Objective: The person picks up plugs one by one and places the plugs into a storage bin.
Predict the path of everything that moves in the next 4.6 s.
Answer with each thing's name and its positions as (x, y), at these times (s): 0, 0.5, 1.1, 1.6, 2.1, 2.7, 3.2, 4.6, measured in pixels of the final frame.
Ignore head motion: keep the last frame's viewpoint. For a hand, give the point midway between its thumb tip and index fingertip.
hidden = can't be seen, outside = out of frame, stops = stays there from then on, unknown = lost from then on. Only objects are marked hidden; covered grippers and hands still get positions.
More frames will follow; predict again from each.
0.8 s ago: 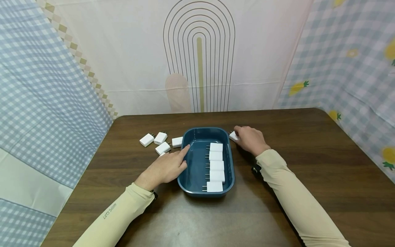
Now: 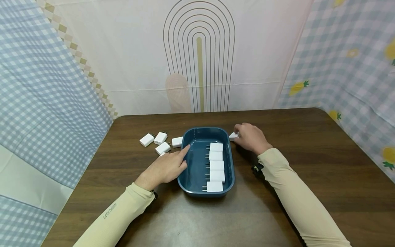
white plug: (234, 137) (232, 127) (219, 130) (213, 140) (214, 147) stops
left hand: (189, 152) (190, 152) (190, 152) (189, 153) (189, 153) (189, 153) (190, 152) (177, 165)
right hand: (236, 135) (234, 127) (224, 130) (217, 140) (217, 147) (219, 150) (217, 148) (216, 144)

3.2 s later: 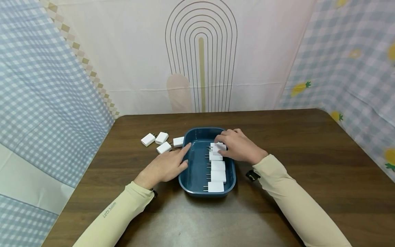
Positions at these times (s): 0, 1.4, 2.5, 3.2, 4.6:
white plug: hidden (174, 165) (170, 156) (179, 159) (193, 176)
left hand: (191, 152) (178, 165) (173, 156) (184, 158) (198, 176)

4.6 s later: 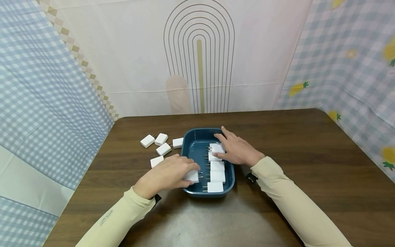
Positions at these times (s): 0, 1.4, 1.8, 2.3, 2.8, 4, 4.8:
white plug: (192, 176) (193, 183) stops
left hand: (197, 177) (198, 184) (200, 182) (198, 183) (197, 182) (173, 151) (165, 164)

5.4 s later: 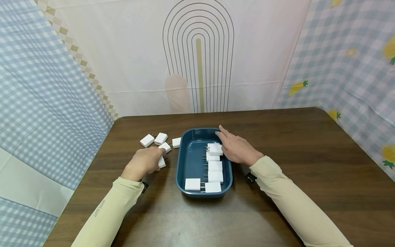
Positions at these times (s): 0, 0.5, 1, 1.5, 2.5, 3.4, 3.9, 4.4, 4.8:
white plug: (161, 163) (162, 165) (162, 165) (163, 163) (165, 160) (169, 160) (174, 156) (181, 157) (187, 162)
left hand: (162, 163) (162, 164) (162, 166) (163, 165) (167, 162) (172, 161) (178, 156) (185, 158) (191, 162)

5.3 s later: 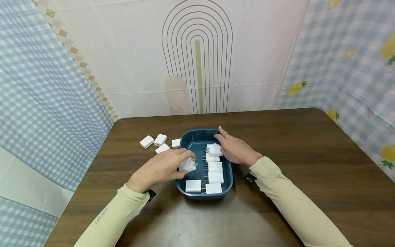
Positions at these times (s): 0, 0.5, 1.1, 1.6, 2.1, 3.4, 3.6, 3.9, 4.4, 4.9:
white plug: (188, 165) (189, 166) (190, 169) (191, 171) (191, 173) stops
left hand: (193, 166) (193, 167) (194, 170) (195, 172) (195, 174) (196, 177) (197, 177) (196, 176) (193, 161) (182, 154)

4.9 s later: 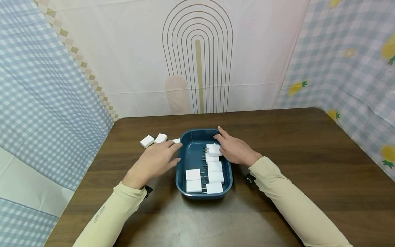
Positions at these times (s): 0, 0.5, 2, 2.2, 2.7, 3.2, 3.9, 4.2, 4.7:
left hand: (183, 153) (171, 153) (169, 165) (170, 161) (168, 154) (169, 152) (167, 155) stops

